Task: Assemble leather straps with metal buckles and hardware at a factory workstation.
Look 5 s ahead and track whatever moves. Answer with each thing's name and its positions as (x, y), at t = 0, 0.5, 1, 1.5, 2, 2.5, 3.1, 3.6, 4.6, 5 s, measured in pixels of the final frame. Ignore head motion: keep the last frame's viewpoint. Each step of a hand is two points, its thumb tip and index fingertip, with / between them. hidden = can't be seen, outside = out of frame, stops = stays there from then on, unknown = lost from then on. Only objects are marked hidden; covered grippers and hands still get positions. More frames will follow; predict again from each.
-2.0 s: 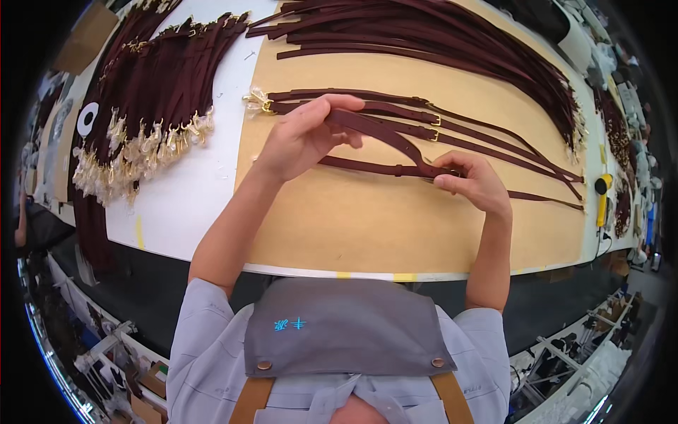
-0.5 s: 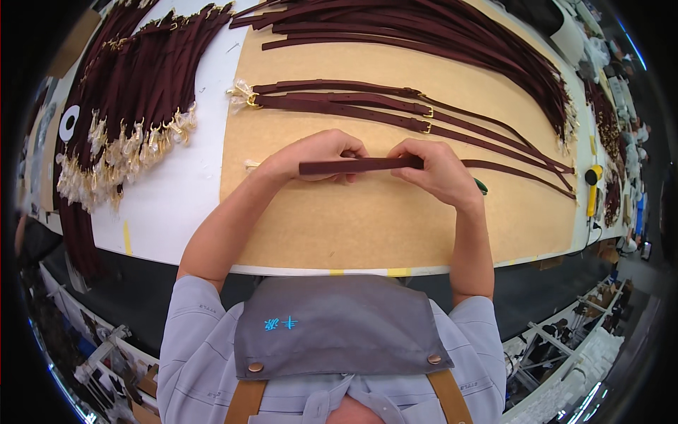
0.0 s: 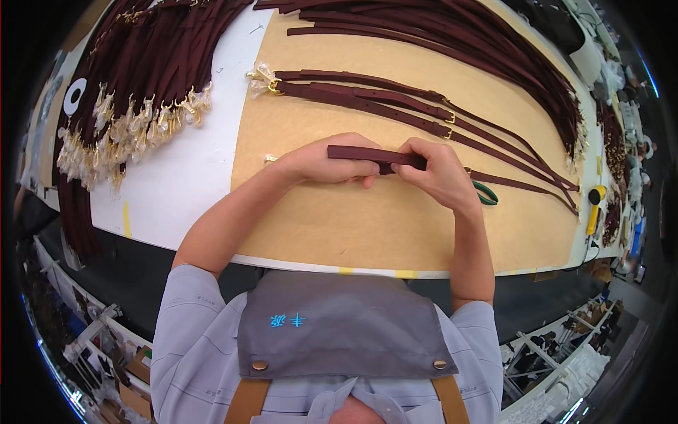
burgundy leather strap with gold buckle and clasps: (436, 166) (440, 159) (443, 167) (446, 163) (446, 162) (443, 157) (445, 154) (451, 159) stops
green-handled pliers: (480, 191) (480, 191) (480, 191) (480, 191) (480, 191) (480, 191) (480, 191) (467, 189) (500, 178) (434, 159)
left hand: (380, 175)/(381, 183) (378, 166)/(386, 165) (377, 167)/(380, 162) (377, 167)/(382, 165) (379, 169)/(380, 165) (377, 168)/(378, 167) (378, 163)/(381, 163) (376, 162)/(381, 157) (378, 154)/(382, 146) (373, 150)/(375, 146)
right hand: (402, 167)/(401, 163) (423, 159)/(431, 161) (406, 168)/(417, 166) (404, 171)/(413, 169) (403, 170)/(409, 169) (400, 174)/(404, 174) (397, 175)/(402, 178) (476, 216)/(489, 206) (484, 196)/(473, 182) (476, 167)/(478, 133)

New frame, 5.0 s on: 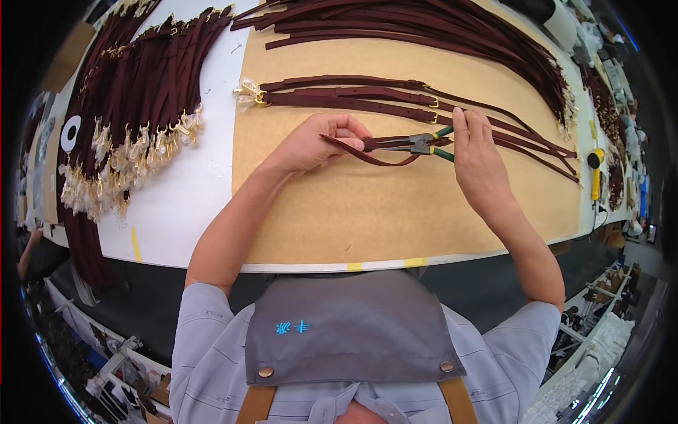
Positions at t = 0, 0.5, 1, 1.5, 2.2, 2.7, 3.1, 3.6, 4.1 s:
burgundy leather strap with gold buckle and clasps: (441, 141) (432, 143) (435, 148) (425, 144) (427, 129) (431, 130) (429, 128) (432, 132) (435, 130)
green-handled pliers: (424, 144) (408, 141) (407, 147) (488, 172) stops
right hand: (467, 146)/(462, 112) (446, 138)/(440, 111) (443, 144)/(444, 133) (418, 186)/(426, 163) (381, 157)/(388, 154) (391, 147)/(396, 146) (382, 148)/(387, 148) (376, 148)/(381, 150) (371, 147)/(376, 146)

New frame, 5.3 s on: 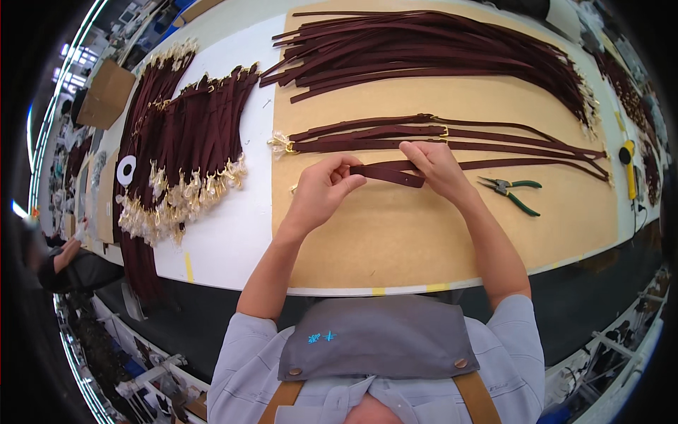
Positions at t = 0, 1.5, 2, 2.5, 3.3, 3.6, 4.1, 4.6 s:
burgundy leather strap with gold buckle and clasps: (434, 165) (448, 146) (445, 134) stops
long burgundy leather strap with punched holes: hidden hidden hidden (466, 41) (465, 91) (503, 124) (483, 156) (465, 155)
left hand: (360, 180)/(358, 169) (346, 140)/(350, 124) (329, 146)/(332, 128) (383, 143)/(388, 139) (192, 105)/(205, 103) (213, 149)/(227, 148) (326, 179)/(327, 169) (383, 135)/(389, 124)
right hand: (403, 144)/(414, 170) (547, 154)/(559, 146) (473, 56)/(475, 51) (460, 46)/(462, 38) (559, 123)/(560, 112) (624, 148)/(625, 145) (440, 150)/(439, 139) (398, 146)/(398, 143)

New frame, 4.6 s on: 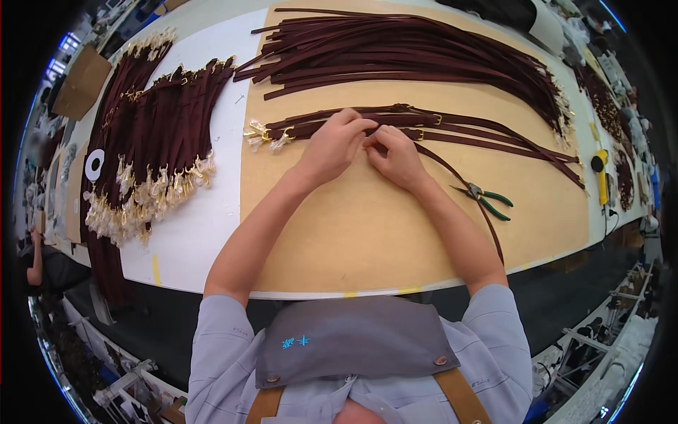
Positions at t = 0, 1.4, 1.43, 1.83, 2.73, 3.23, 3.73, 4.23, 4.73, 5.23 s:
long burgundy leather strap with punched holes: (440, 161) (418, 118) (428, 120) (451, 198) (426, 197) (434, 211) (434, 211) (427, 188) (433, 195) (430, 197)
short burgundy leather strap with gold buckle: hidden hidden hidden hidden (237, 174) (276, 192) (263, 193) (239, 197) (240, 198) (245, 201)
left hand: (358, 139)/(365, 128) (227, 124)/(221, 123) (236, 125)/(229, 124) (271, 121)/(267, 116) (247, 153)/(263, 174) (287, 190)/(298, 195) (305, 164)/(314, 153) (273, 157)/(275, 155) (274, 161)/(282, 159) (278, 170)/(286, 156)
right hand: (372, 149)/(373, 147) (589, 209)/(595, 195) (587, 196)/(594, 178) (338, 143)/(336, 143) (358, 118)/(351, 124) (358, 134)/(349, 135) (339, 156)/(338, 152) (336, 182)/(339, 162) (344, 174)/(346, 180) (348, 175)/(342, 189)

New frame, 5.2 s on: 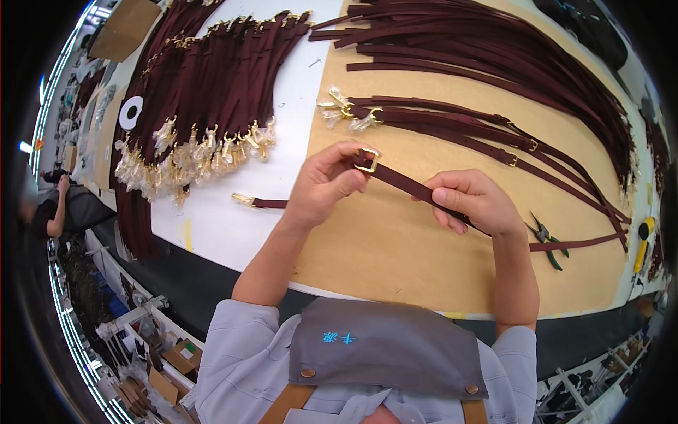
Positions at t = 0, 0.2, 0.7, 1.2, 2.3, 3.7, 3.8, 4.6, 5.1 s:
long burgundy leather strap with punched holes: (514, 244) (513, 247) (511, 257) (522, 267) (540, 242) (539, 226) (539, 228) (536, 218) (553, 216)
short burgundy leather strap with gold buckle: (309, 196) (314, 195) (328, 201) (381, 201) (412, 211) (385, 208) (383, 207) (377, 214) (384, 220)
left hand: (358, 169)/(367, 148) (369, 182)/(383, 145) (391, 187)/(410, 154) (467, 195)/(479, 164) (509, 208)/(492, 213) (474, 224)/(470, 223) (471, 224)/(467, 225) (464, 219)/(463, 223) (449, 215)/(448, 224)
right hand: (436, 191)/(423, 203) (439, 191)/(425, 205) (434, 193)/(428, 209) (474, 160)/(456, 163) (591, 215)/(580, 201) (485, 221)/(491, 211) (483, 223)/(490, 213) (459, 252)/(468, 241) (489, 218)/(497, 215)

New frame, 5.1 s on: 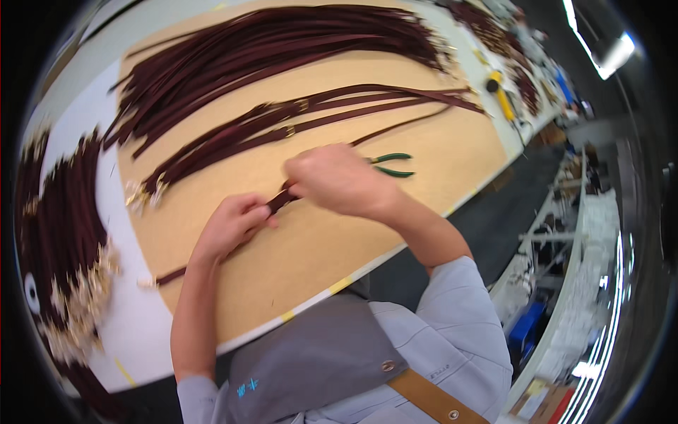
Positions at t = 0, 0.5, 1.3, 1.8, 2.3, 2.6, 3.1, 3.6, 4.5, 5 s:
long burgundy leather strap with punched holes: (360, 140) (343, 150) (315, 155) (309, 155) (307, 158) (304, 163) (304, 161) (341, 168) (334, 174) (328, 168)
short burgundy leather strap with gold buckle: (220, 252) (219, 248) (224, 251) (223, 251) (218, 255) (217, 251) (211, 248) (200, 240) (210, 247) (219, 260)
left hand: (268, 211)/(274, 218) (269, 206)/(276, 205) (282, 211)/(290, 210) (279, 207)/(288, 205) (283, 213)/(289, 207) (281, 215)/(287, 211) (273, 210)/(281, 208) (254, 209)/(255, 199) (258, 212)/(248, 209) (257, 217)/(250, 199)
right hand: (298, 187)/(305, 180) (286, 200)/(289, 196) (300, 201)/(302, 196) (296, 196)/(301, 196) (288, 202)/(293, 197) (300, 199)/(309, 194) (287, 198)/(295, 195) (277, 196)/(273, 196) (268, 203)/(266, 195) (276, 194)/(263, 177)

